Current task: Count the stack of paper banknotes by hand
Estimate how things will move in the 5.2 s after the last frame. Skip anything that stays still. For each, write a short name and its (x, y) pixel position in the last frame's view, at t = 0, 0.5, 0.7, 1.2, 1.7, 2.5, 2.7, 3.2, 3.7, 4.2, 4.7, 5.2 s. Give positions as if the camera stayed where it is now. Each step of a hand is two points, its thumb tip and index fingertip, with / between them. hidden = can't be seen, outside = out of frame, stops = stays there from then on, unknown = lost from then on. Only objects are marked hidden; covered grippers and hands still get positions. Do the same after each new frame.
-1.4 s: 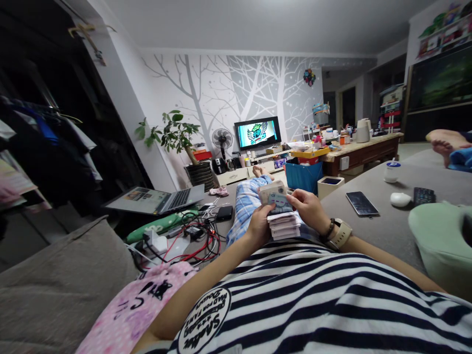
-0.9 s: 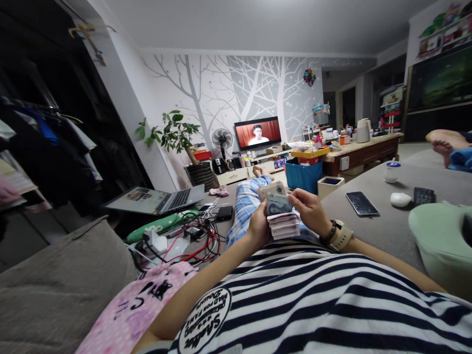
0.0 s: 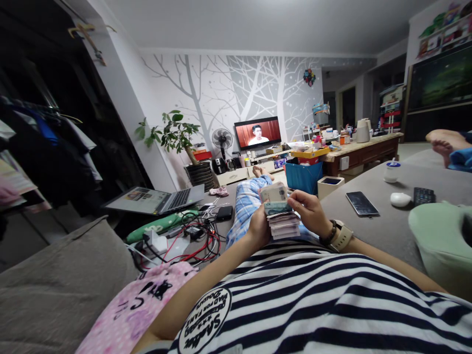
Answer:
left hand: (271, 196)/(283, 197) (272, 197)/(284, 196) (272, 198)/(285, 197) (274, 202)/(282, 197) (276, 203)/(284, 198) (270, 196)/(284, 194) (270, 196)/(283, 194) (270, 197)/(283, 193) (272, 202)/(283, 197) (276, 205)/(284, 199) (271, 197)/(284, 195) (271, 197)/(283, 197)

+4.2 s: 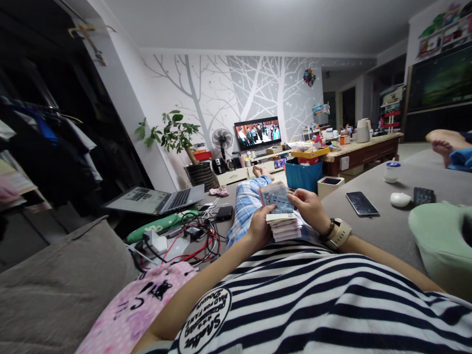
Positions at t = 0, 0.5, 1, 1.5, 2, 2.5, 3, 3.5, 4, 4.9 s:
left hand: (276, 205)/(284, 199) (271, 197)/(284, 195) (271, 197)/(283, 197) (271, 196)/(283, 195) (272, 196)/(284, 196) (272, 197)/(285, 196) (271, 200)/(282, 196) (274, 204)/(281, 198) (272, 200)/(283, 194) (271, 198)/(282, 197)

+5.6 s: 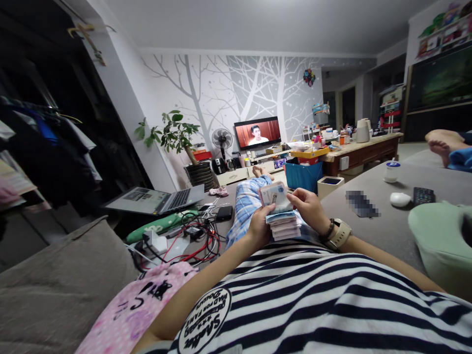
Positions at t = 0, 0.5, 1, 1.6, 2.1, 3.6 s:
left hand: (276, 206)/(283, 198) (271, 198)/(284, 195) stops

